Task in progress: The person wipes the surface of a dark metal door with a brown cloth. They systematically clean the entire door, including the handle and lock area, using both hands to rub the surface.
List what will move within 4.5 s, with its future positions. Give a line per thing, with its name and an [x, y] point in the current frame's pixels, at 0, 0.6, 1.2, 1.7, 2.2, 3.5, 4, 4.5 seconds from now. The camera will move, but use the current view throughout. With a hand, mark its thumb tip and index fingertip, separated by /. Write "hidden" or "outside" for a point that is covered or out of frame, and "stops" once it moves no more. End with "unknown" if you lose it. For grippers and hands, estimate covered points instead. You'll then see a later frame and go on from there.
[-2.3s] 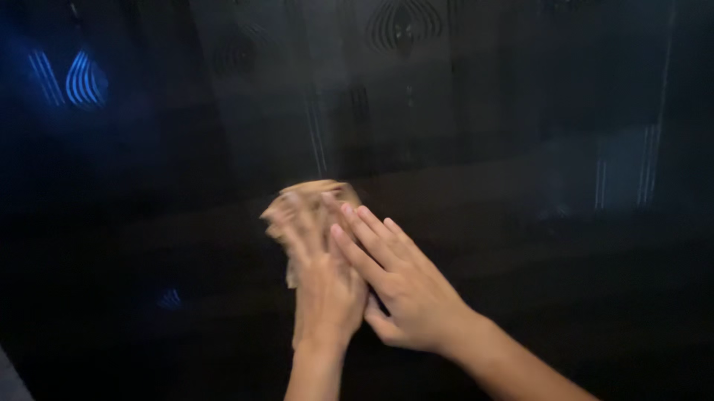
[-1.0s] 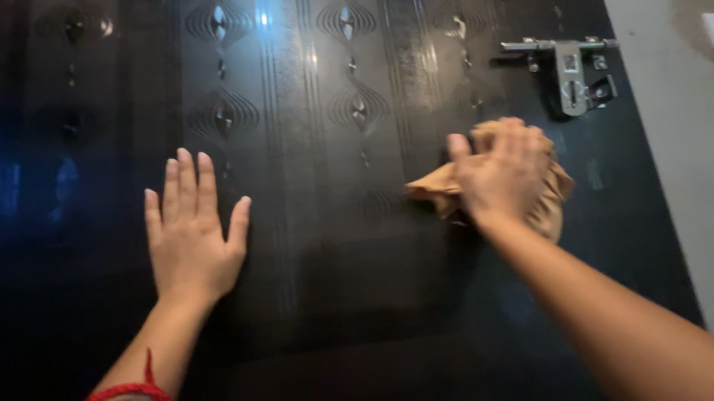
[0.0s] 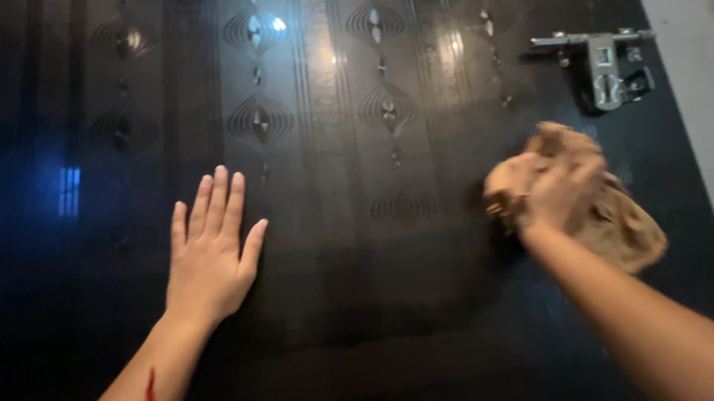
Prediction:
brown cloth: [575, 198] [362, 150] [420, 128] [278, 218] [451, 113] [328, 131] [268, 300] [537, 178]
left hand: [262, 228]/[234, 176] [255, 110]/[195, 91] [259, 122]/[216, 92] [208, 127]/[214, 108] [217, 131]/[208, 109] [171, 126]/[138, 109] [200, 187]/[163, 146] [221, 208]/[176, 157]
right hand: [533, 154]/[567, 142] [336, 158]/[312, 110] [367, 113]/[425, 71] [258, 238]/[224, 200] [401, 93]/[445, 58] [290, 126]/[303, 74] [250, 332]/[199, 310] [536, 168]/[537, 133]

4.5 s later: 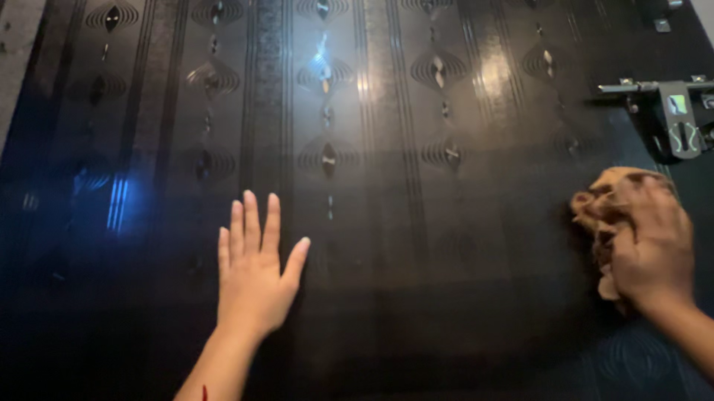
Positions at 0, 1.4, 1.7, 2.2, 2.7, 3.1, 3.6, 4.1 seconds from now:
brown cloth: [625, 228] [415, 150] [495, 77] [375, 156] [477, 91] [376, 79] [342, 227] [518, 125]
left hand: [304, 245]/[268, 196] [309, 91]/[257, 76] [304, 94]/[254, 76] [284, 104]/[252, 77] [285, 122]/[252, 91] [294, 109]/[236, 82] [318, 58]/[268, 34] [277, 139]/[228, 112]
right hand: [622, 218]/[623, 182] [402, 162]/[375, 132] [478, 67]/[477, 32] [350, 173]/[325, 135] [467, 103]/[454, 84] [350, 83]/[343, 46] [323, 245]/[287, 222] [494, 133]/[479, 98]

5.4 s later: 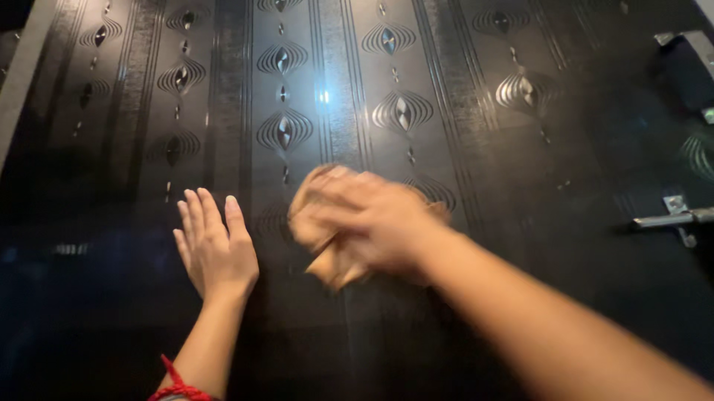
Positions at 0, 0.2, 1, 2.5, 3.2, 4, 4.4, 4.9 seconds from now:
brown cloth: [355, 225] [472, 169] [332, 250] [399, 147] [615, 155] [632, 142] [388, 196] [455, 215]
left hand: [234, 202]/[197, 190] [249, 203]/[201, 186] [256, 209]/[207, 189] [246, 221]/[202, 201] [256, 222]/[209, 203] [285, 219]/[229, 199] [277, 233]/[248, 207] [263, 233]/[218, 200]
right hand: [346, 252]/[312, 218] [442, 173]/[422, 135] [309, 265]/[281, 223] [380, 141]/[368, 101] [601, 142]/[638, 94] [591, 136]/[623, 81] [354, 205]/[346, 156] [419, 242]/[405, 186]

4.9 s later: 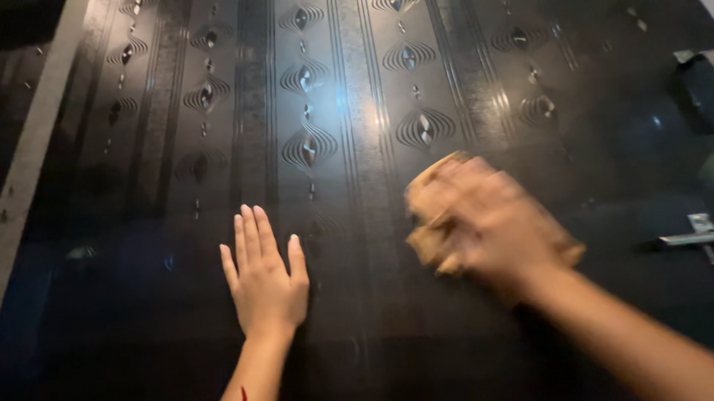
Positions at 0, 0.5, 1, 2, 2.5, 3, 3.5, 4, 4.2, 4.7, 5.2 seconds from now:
brown cloth: [480, 223] [449, 140] [323, 291] [372, 191] [228, 386] [498, 297] outside [505, 286] [430, 251] outside [490, 400]
left hand: [294, 241]/[252, 209] [292, 238]/[236, 204] [240, 224]/[210, 215] [232, 248]/[200, 217] [200, 265]/[174, 226] [305, 309]/[276, 267] [318, 344]/[294, 299] [277, 323]/[255, 279] [239, 318]/[216, 274] [229, 338]/[200, 301] [319, 349]/[283, 309]
right hand: [444, 248]/[431, 195] [408, 149]/[413, 99] [300, 305]/[276, 276] [330, 199]/[331, 156] outside/[163, 380] [460, 295]/[448, 248] outside/[446, 355] [456, 280]/[439, 237] [390, 246]/[381, 207] outside outside/[433, 377]

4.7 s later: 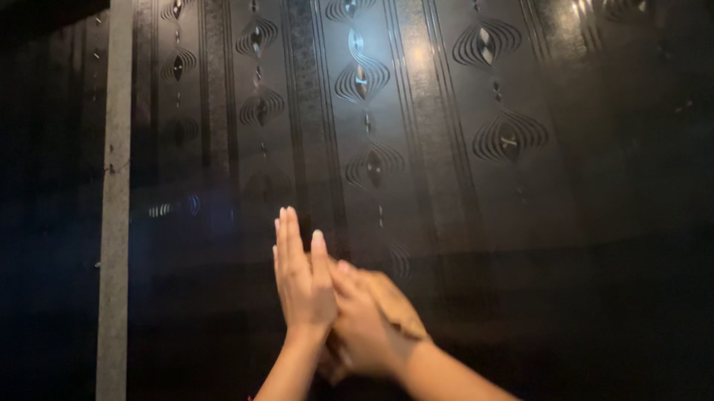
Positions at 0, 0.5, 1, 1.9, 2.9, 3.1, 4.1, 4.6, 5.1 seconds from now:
brown cloth: [366, 317] [558, 281] [699, 273] [530, 272] [627, 311] outside [569, 287] [488, 339] [683, 249]
left hand: [316, 233]/[288, 207] [393, 244]/[357, 213] [410, 256]/[373, 220] [430, 241]/[386, 215] [462, 288]/[424, 261] [465, 297]/[429, 268] [462, 312]/[436, 279] [456, 308]/[424, 281] [452, 275]/[421, 248]
right hand: [325, 364]/[313, 318] [521, 305]/[501, 263] [626, 250]/[657, 194] [499, 271]/[488, 239] [600, 308]/[589, 272] [680, 275]/[693, 237] [550, 278]/[559, 249] [471, 343]/[458, 314] [654, 229]/[657, 199]

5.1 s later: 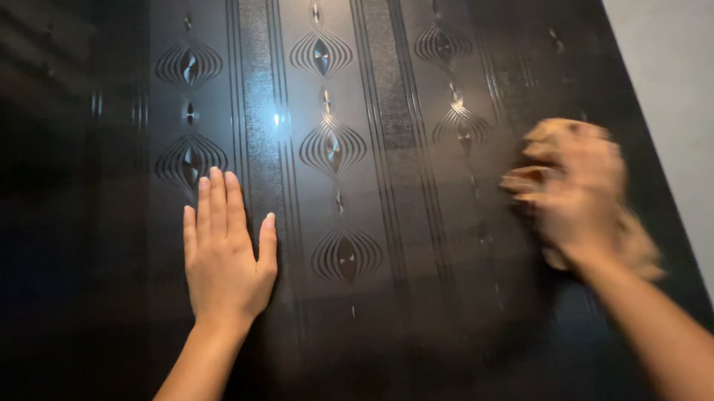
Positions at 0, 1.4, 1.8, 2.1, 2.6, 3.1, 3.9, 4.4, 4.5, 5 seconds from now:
brown cloth: [578, 200] hidden [428, 196] [402, 225] [384, 96] [234, 297] [581, 198] outside outside [626, 338]
left hand: [270, 217]/[227, 173] [241, 229]/[192, 176] [225, 209]/[183, 159] [244, 196]/[197, 143] [191, 191]/[148, 132] [135, 235]/[105, 197] [185, 255]/[105, 213] [218, 277]/[128, 233] [225, 288]/[141, 239] [247, 337]/[180, 268]

